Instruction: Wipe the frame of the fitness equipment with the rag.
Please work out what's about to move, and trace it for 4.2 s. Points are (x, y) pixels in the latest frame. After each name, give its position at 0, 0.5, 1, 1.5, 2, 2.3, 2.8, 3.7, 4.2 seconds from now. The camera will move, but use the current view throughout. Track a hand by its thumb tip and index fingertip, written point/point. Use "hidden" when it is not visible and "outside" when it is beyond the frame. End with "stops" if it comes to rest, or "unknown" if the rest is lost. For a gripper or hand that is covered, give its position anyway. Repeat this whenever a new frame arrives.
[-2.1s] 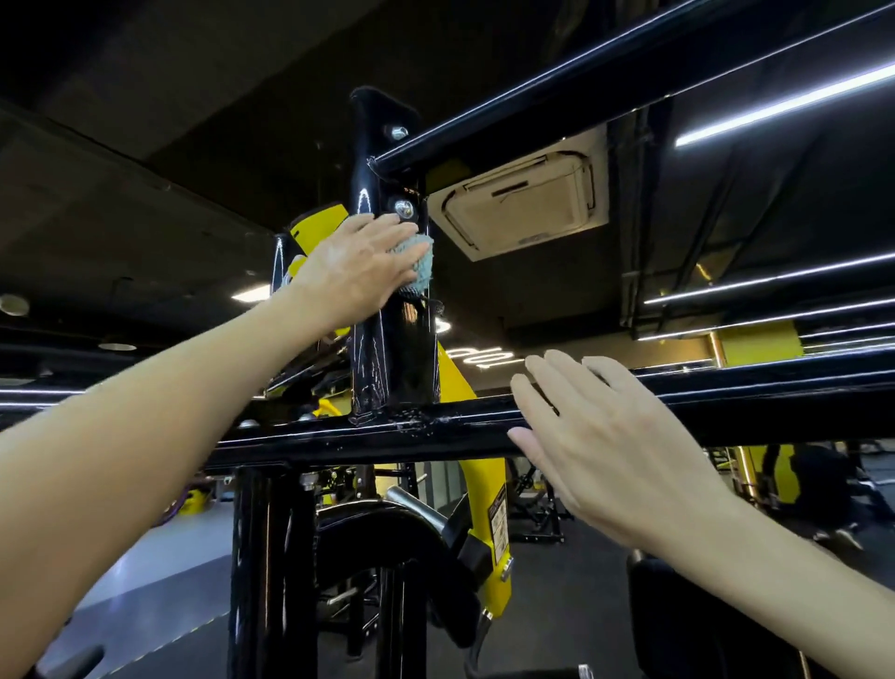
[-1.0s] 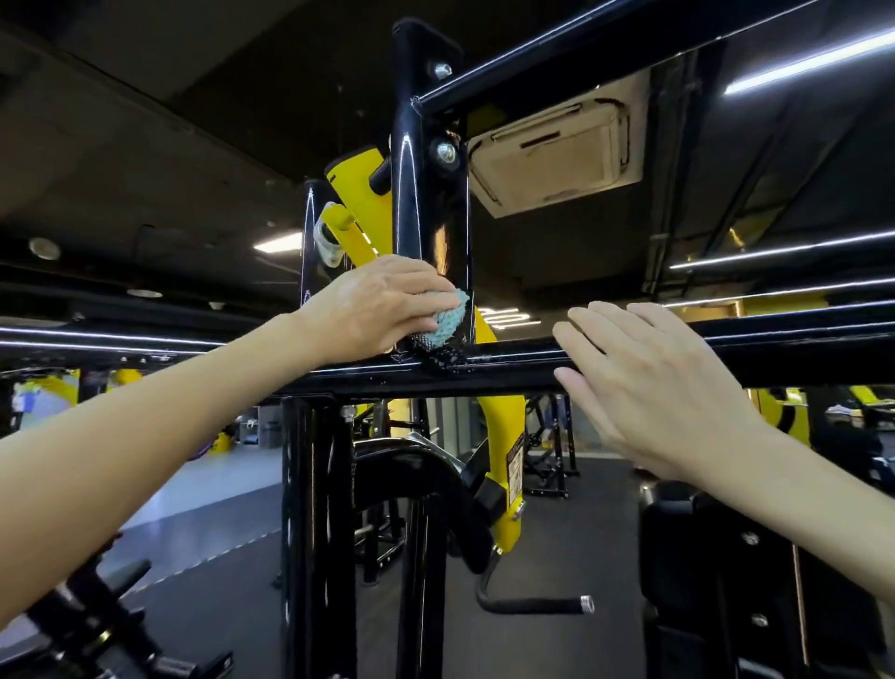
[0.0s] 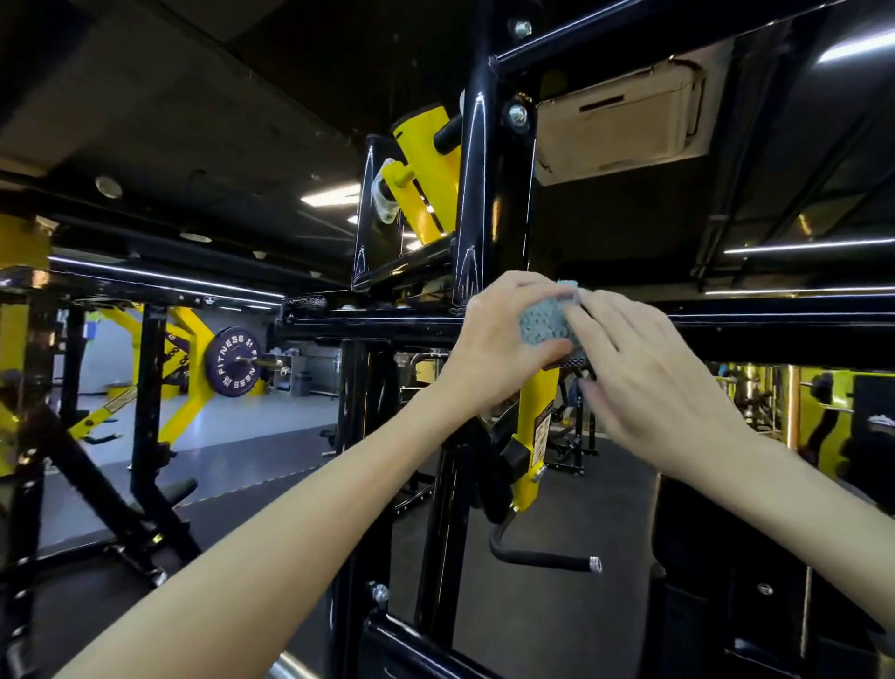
light blue rag: (548, 321) (505, 338) (396, 391) (340, 363) (345, 438) (344, 391) (333, 466) (341, 457) (328, 578)
left hand: (567, 343)/(564, 288) (523, 360)/(516, 300) (290, 385)/(310, 344) (324, 368)/(340, 323) (329, 361)/(342, 321) (325, 361)/(341, 322) (328, 359)/(342, 322) (336, 405)/(353, 366) (338, 448)/(349, 403)
right hand: (594, 381)/(579, 309) (543, 354)/(520, 319) (414, 424)/(395, 374) (348, 369)/(343, 348) (355, 447)/(351, 428) (347, 402)/(350, 381) (330, 467)/(347, 453) (340, 466)/(354, 445) (335, 585)/(340, 562)

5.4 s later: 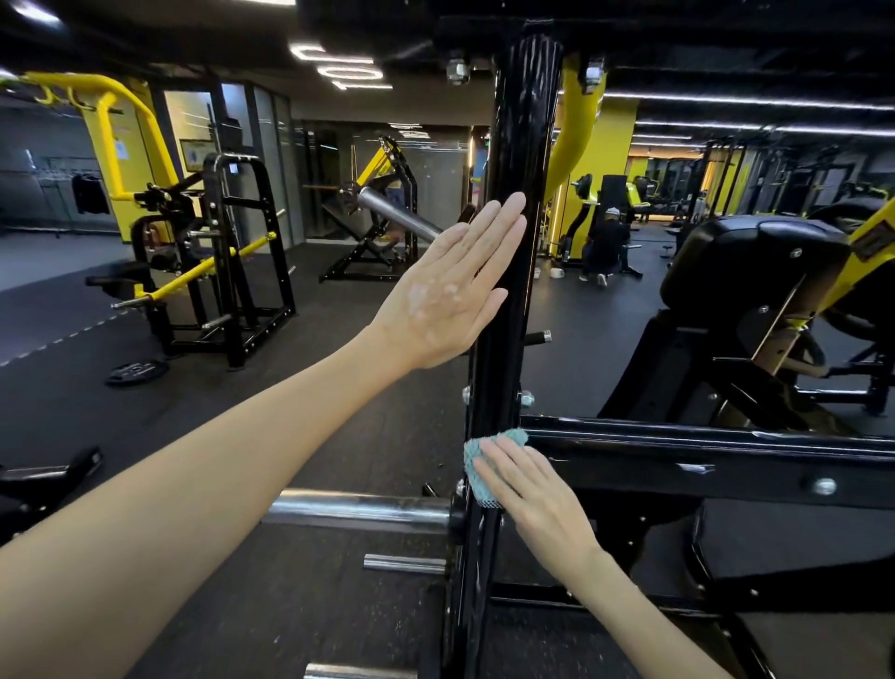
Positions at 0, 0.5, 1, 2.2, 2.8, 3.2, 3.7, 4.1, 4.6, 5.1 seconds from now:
light blue rag: (489, 466) (487, 454) (491, 429) (481, 478) (479, 494) (475, 572) (474, 563) (474, 531) (469, 604) (465, 660)
left hand: (501, 284)/(514, 215) (427, 432)/(422, 383) (421, 522)/(414, 488) (426, 519)/(416, 492) (428, 517)/(417, 484) (427, 524)/(414, 488) (428, 532)/(414, 494) (426, 531)/(414, 496) (428, 539)/(414, 506) (428, 539)/(416, 506)
right hand: (521, 471)/(484, 447) (504, 463)/(483, 434) (508, 439)/(491, 409) (502, 488)/(480, 463) (491, 513)/(474, 492) (490, 582)/(467, 570) (497, 578)/(473, 558) (496, 548)/(475, 527) (491, 615)/(464, 599) (486, 673)/(463, 642)

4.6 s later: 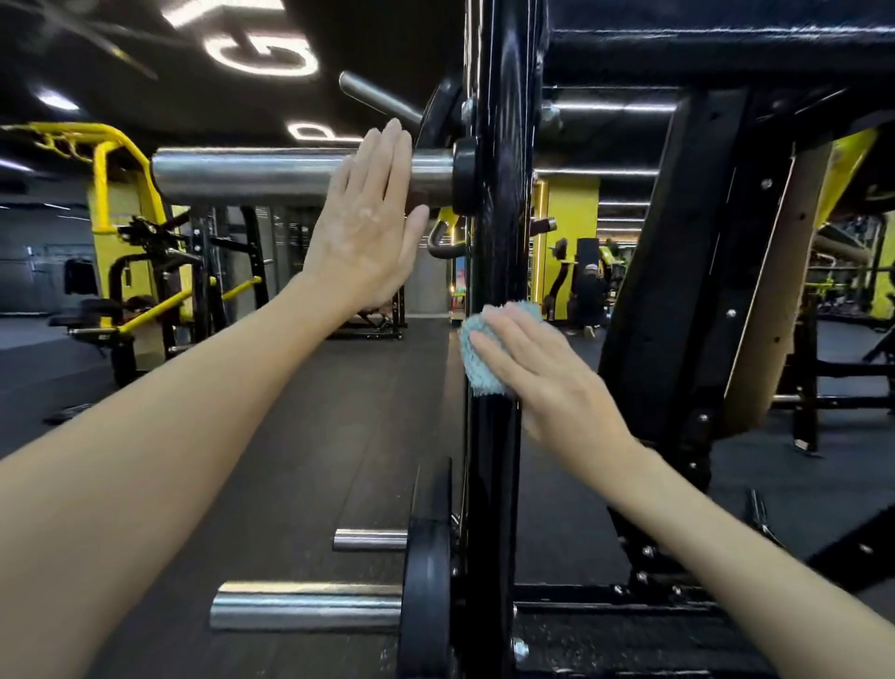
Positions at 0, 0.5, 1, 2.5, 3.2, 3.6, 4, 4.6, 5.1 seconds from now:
light blue rag: (491, 347) (491, 459) (497, 347) (496, 184) (499, 147) outside outside outside outside
left hand: (422, 206)/(398, 128) (422, 214)/(401, 138) (423, 212)/(400, 134) (421, 215)/(400, 136) (419, 205)/(404, 144) outside outside outside outside
right hand: (529, 371)/(484, 327) (530, 467)/(485, 437) (526, 380)/(499, 326) (531, 231)/(493, 168) (542, 184)/(493, 119) outside outside outside outside

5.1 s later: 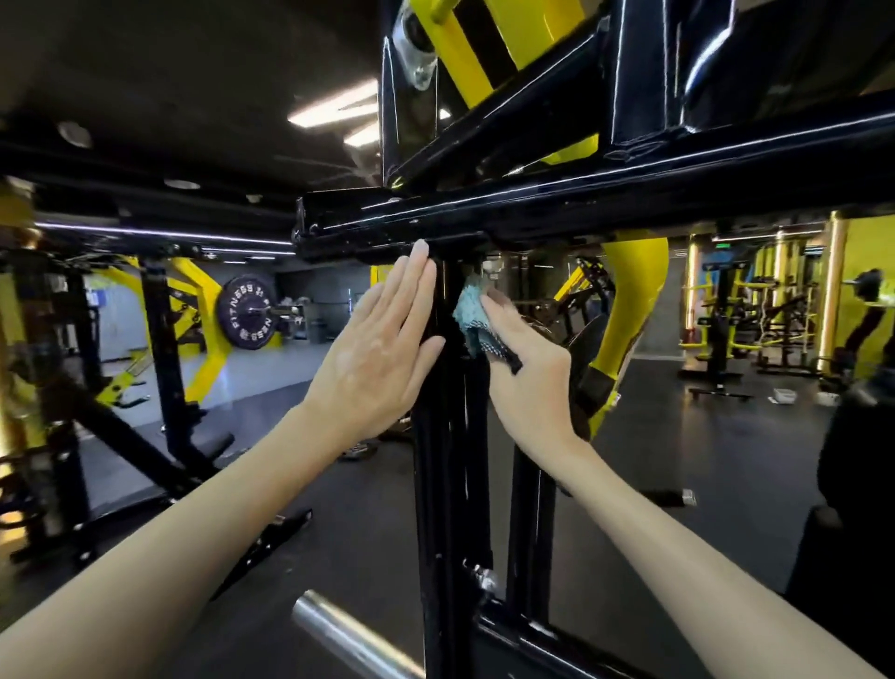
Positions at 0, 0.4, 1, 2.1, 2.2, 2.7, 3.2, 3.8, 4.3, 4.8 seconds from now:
light blue rag: (480, 322) (468, 314) (469, 338) (463, 320) (462, 355) (467, 321) (464, 401) (470, 444) (474, 531) (471, 510)
left hand: (440, 329)/(425, 257) (437, 330)/(427, 259) (435, 342)/(446, 280) (451, 366)/(448, 274) (449, 366)/(447, 274) (450, 366)/(448, 276) (441, 366)/(445, 275) (450, 367)/(446, 275) (441, 365)/(445, 284) (443, 386)/(455, 310)
right hand: (500, 351)/(493, 292) (481, 346)/(480, 287) (494, 366)/(472, 317) (489, 347)/(463, 303) (490, 379)/(460, 341) (492, 347)/(464, 304) (485, 411)/(462, 386) (494, 442)/(465, 430) (498, 527)/(467, 530) (496, 505)/(459, 497)

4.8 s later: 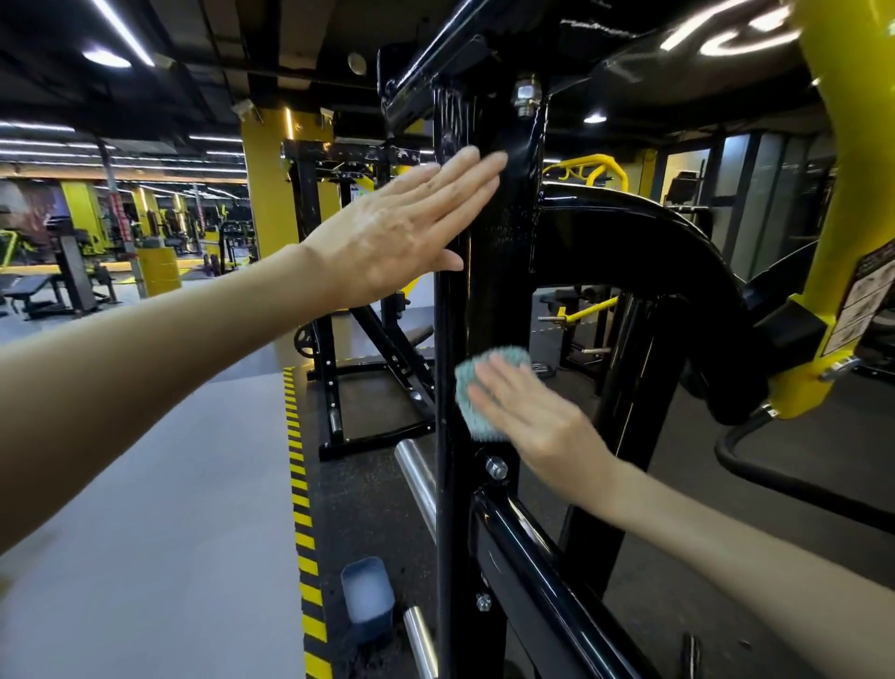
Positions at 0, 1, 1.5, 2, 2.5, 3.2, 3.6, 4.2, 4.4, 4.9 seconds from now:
light blue rag: (485, 392) (472, 364) (527, 445) (531, 511) (534, 530) (556, 571) (539, 512) (526, 508) (565, 575) (570, 572)
left hand: (461, 251)/(486, 163) (484, 269)/(492, 172) (494, 311)/(511, 264) (505, 459)/(529, 437) (493, 485)/(513, 482) (489, 563)/(531, 504) (447, 534)/(501, 490) (475, 454)/(482, 395) (473, 458)/(484, 400) (488, 518)/(517, 471)
right hand: (512, 395)/(479, 377) (497, 371)/(463, 349) (568, 457)/(517, 424) (528, 584)/(516, 536) (503, 554)/(517, 541) (543, 588)/(552, 582) (511, 557)/(509, 525) (510, 550)/(499, 523) (560, 632)/(536, 590) (544, 642)/(541, 575)

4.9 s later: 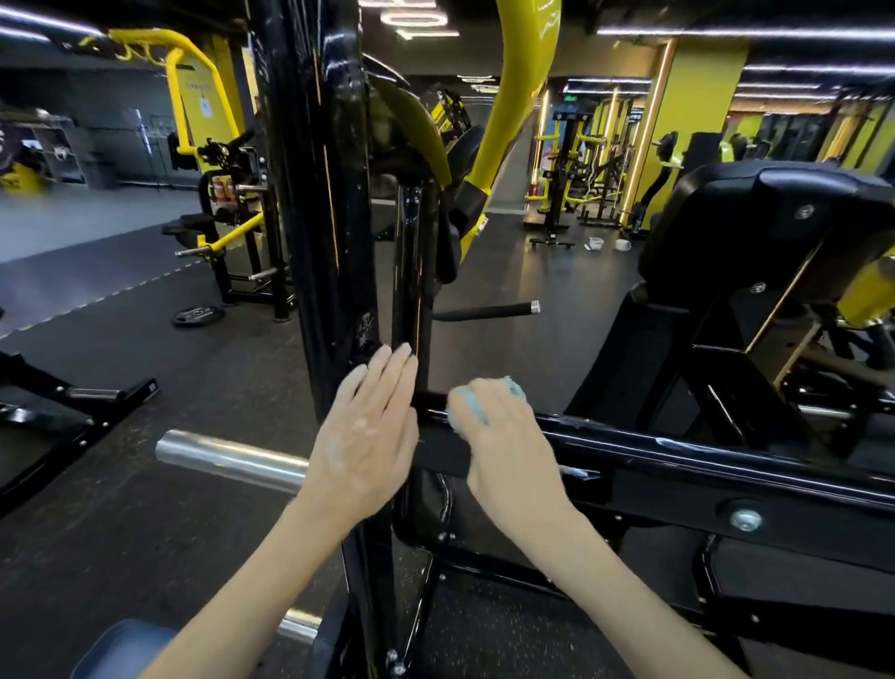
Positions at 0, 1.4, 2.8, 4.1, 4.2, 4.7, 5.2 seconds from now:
light blue rag: (482, 399) (782, 458) (861, 454) outside outside outside outside
left hand: (405, 406)/(403, 359) (538, 428)/(514, 404) (729, 473)/(684, 442) (827, 489)/(789, 458) (822, 489)/(784, 455) outside outside
right hand: (489, 451)/(464, 416) (768, 487)/(743, 461) (833, 512)/(794, 492) (886, 521)/(849, 482) outside/(885, 495) outside outside

